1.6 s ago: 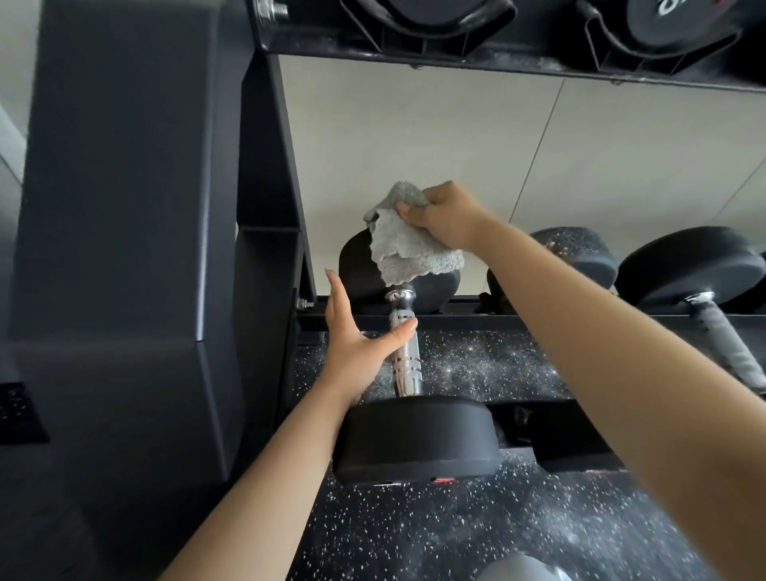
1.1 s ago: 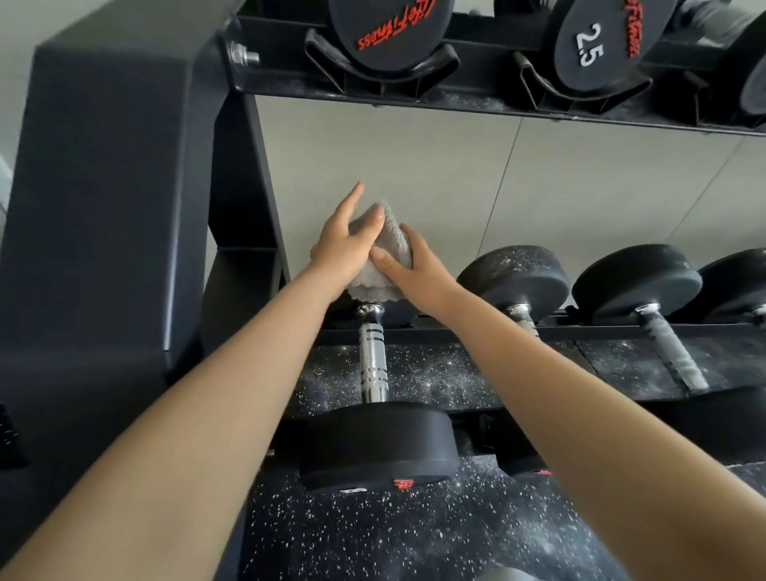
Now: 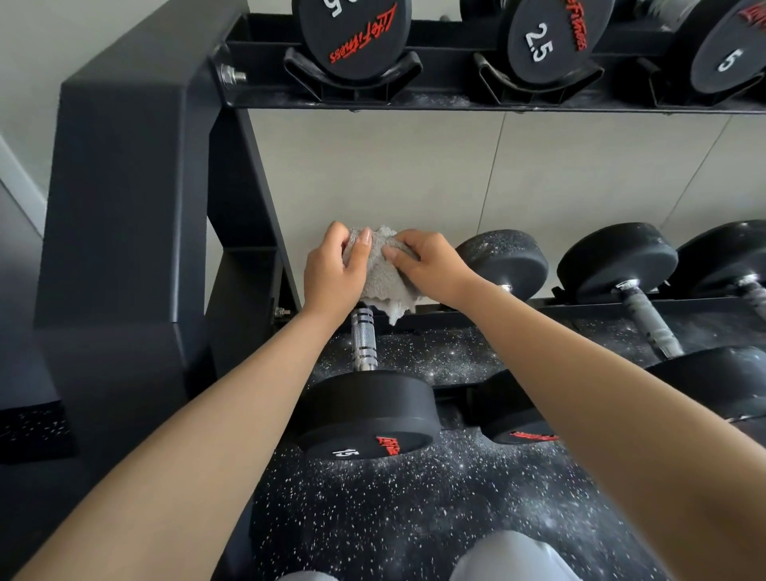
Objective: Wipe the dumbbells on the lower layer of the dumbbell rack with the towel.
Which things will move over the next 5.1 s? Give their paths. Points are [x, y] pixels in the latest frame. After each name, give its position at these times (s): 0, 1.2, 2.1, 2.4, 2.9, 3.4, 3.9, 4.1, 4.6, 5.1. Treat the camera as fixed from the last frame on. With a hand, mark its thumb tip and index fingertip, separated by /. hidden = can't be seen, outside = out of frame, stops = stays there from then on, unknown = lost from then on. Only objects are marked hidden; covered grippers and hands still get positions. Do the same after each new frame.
gray towel: [385, 273] [516, 310] [515, 340] [512, 327] [520, 344] [597, 270] [523, 246] [516, 255] [524, 255] [536, 276]
left hand: [367, 231]/[349, 254] [497, 258]/[481, 260] [512, 313]/[487, 321] [492, 290]/[475, 304] [470, 289]/[467, 297] [509, 312]/[479, 298] [522, 323]/[447, 285] [520, 322]/[445, 283] stops
right hand: [384, 247]/[393, 258] [519, 259]/[521, 262] [522, 327]/[541, 327] [505, 288]/[526, 295] [523, 338]/[543, 334] [606, 215]/[592, 234] [492, 219]/[496, 231] [507, 191]/[489, 218] [511, 226]/[494, 240] [531, 226]/[512, 225]

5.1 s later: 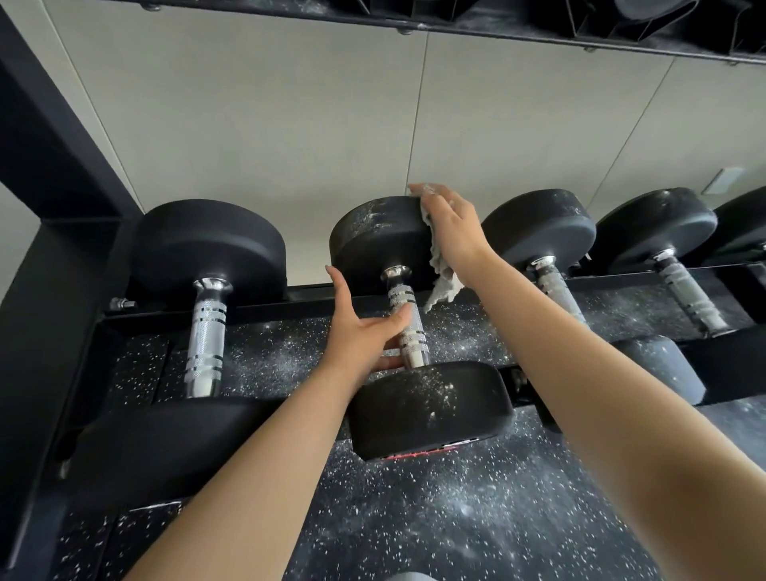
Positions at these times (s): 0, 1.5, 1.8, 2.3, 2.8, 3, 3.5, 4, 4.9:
gray towel: [438, 254] [386, 215] [443, 240] [388, 212] [440, 242] [407, 215] [351, 240] [378, 206] [363, 231]
left hand: [410, 307]/[330, 264] [411, 289]/[416, 302] stops
right hand: [430, 191]/[411, 190] [370, 196]/[355, 215] [432, 202]/[406, 196] [378, 189]/[366, 178] [440, 202]/[421, 222] [414, 192]/[385, 191] [331, 236]/[344, 255] [316, 253]/[339, 260] [314, 239]/[340, 256]

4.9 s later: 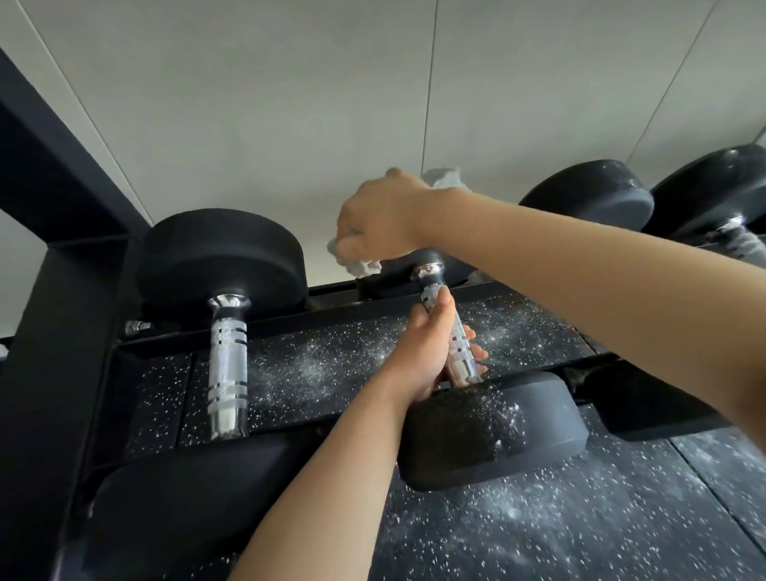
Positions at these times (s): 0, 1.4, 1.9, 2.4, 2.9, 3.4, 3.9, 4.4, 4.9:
gray towel: [389, 228] [463, 191] [560, 294] [510, 403] [556, 381] [526, 387] [529, 392] [486, 398] [504, 406]
left hand: [447, 287]/[453, 308] [448, 287]/[452, 303] [461, 301]/[460, 312] [475, 308]/[435, 305] [464, 305]/[437, 309] [467, 308]/[438, 308] [467, 311]/[442, 325] [474, 307]/[445, 326] [471, 311]/[451, 325]
right hand: [335, 241]/[365, 258] [461, 178]/[470, 197] [558, 230]/[572, 231] [471, 389]/[498, 360] [547, 353]/[550, 359] [506, 366]/[511, 363] [502, 374]/[508, 366] [461, 395]/[452, 374] [480, 415]/[467, 381]

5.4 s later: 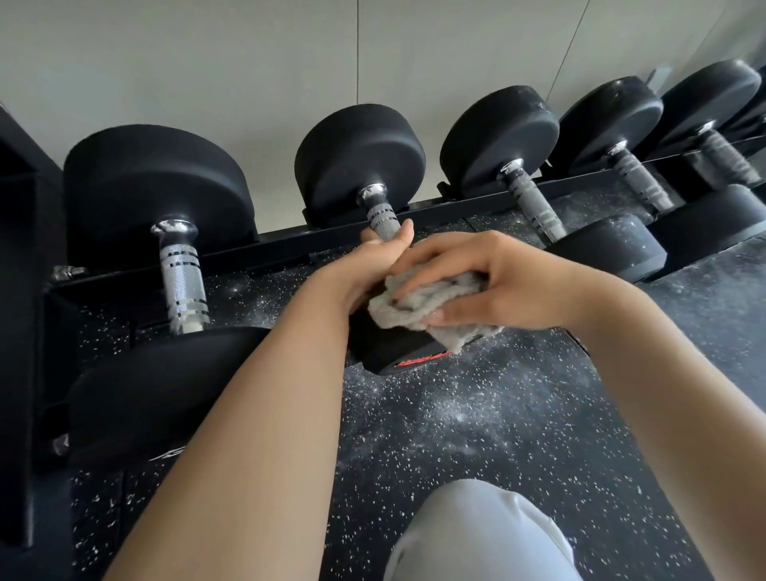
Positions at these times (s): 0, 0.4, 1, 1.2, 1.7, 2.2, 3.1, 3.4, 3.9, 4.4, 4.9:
gray towel: [429, 304] [399, 322] [418, 305] [433, 303] [498, 269] [453, 218] [480, 163] [522, 146] [553, 96] [508, 111] [498, 136]
left hand: [411, 223]/[394, 244] [409, 220]/[395, 247] [406, 218]/[389, 237] [408, 222]/[390, 237] [408, 219]/[386, 229] [440, 145]/[434, 148] [430, 103]/[436, 100] [510, 76]/[485, 106] [542, 48]/[525, 50] [514, 75]/[487, 81] [552, 194]/[483, 148]
right hand: [417, 324]/[387, 300] [364, 372]/[354, 356] [404, 319]/[382, 290] [427, 308]/[402, 285] [505, 262]/[501, 265] [443, 236]/[462, 176] [497, 141]/[485, 143] [528, 105]/[526, 104] [556, 48]/[551, 56] [526, 68]/[501, 67] [485, 96]/[489, 86]

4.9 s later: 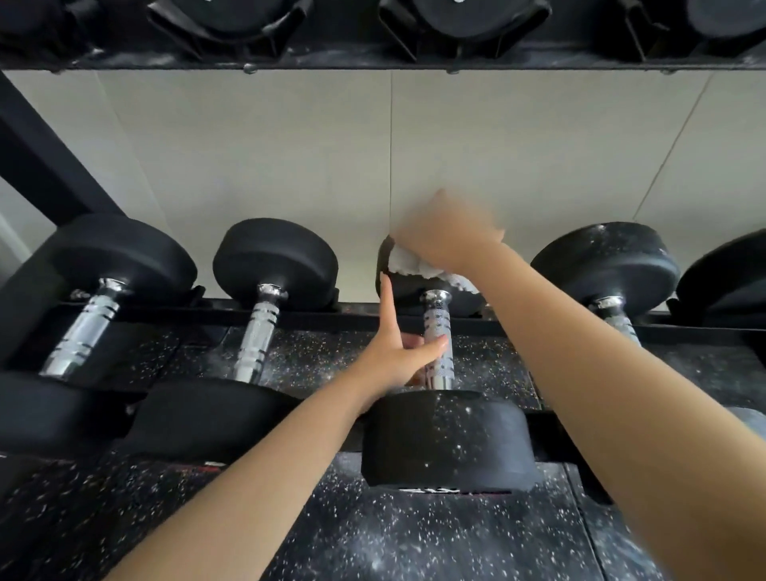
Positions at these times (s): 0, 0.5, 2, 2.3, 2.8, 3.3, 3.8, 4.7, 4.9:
gray towel: [425, 261] [442, 256] [481, 255] [428, 253] [459, 245] [427, 249] [426, 327] [447, 324] [452, 337]
left hand: [448, 338]/[384, 272] [455, 351]/[380, 272] [452, 350]/[444, 329] [451, 348]/[448, 334] [452, 346]/[443, 322] [447, 346]/[444, 327] [388, 305]/[408, 323] [412, 315]/[416, 313] [413, 315]/[416, 314]
right hand: [392, 224]/[432, 212] [421, 218]/[432, 226] [457, 215]/[445, 210] [392, 229]/[390, 240] [431, 226]/[421, 217] [396, 228]/[401, 233] [395, 336]/[402, 282] [427, 302]/[430, 292] [433, 328]/[429, 310]

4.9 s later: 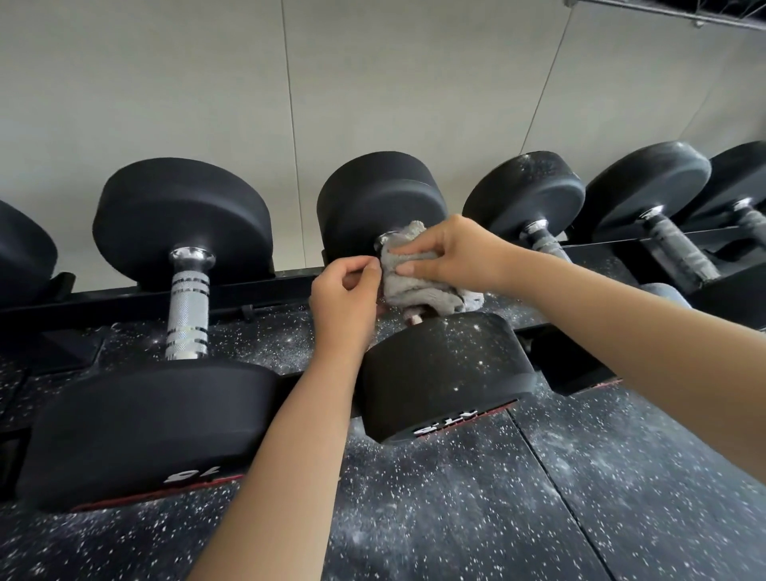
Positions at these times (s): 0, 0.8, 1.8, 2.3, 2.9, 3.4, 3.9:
gray towel: [419, 276] [417, 281] [497, 348] [491, 340] [495, 349] [534, 366] [513, 343]
left hand: [374, 260]/[379, 258] [372, 280]/[371, 267] [428, 292]/[388, 250] [432, 296]/[388, 251] [418, 295]/[386, 250] [426, 292]/[387, 249] [421, 289]/[386, 250]
right hand: [400, 269]/[389, 253] [400, 278]/[387, 262] [467, 324]/[471, 321] [477, 311]/[465, 257] [476, 310]/[449, 289] [510, 322]/[488, 319] [503, 303]/[474, 285]

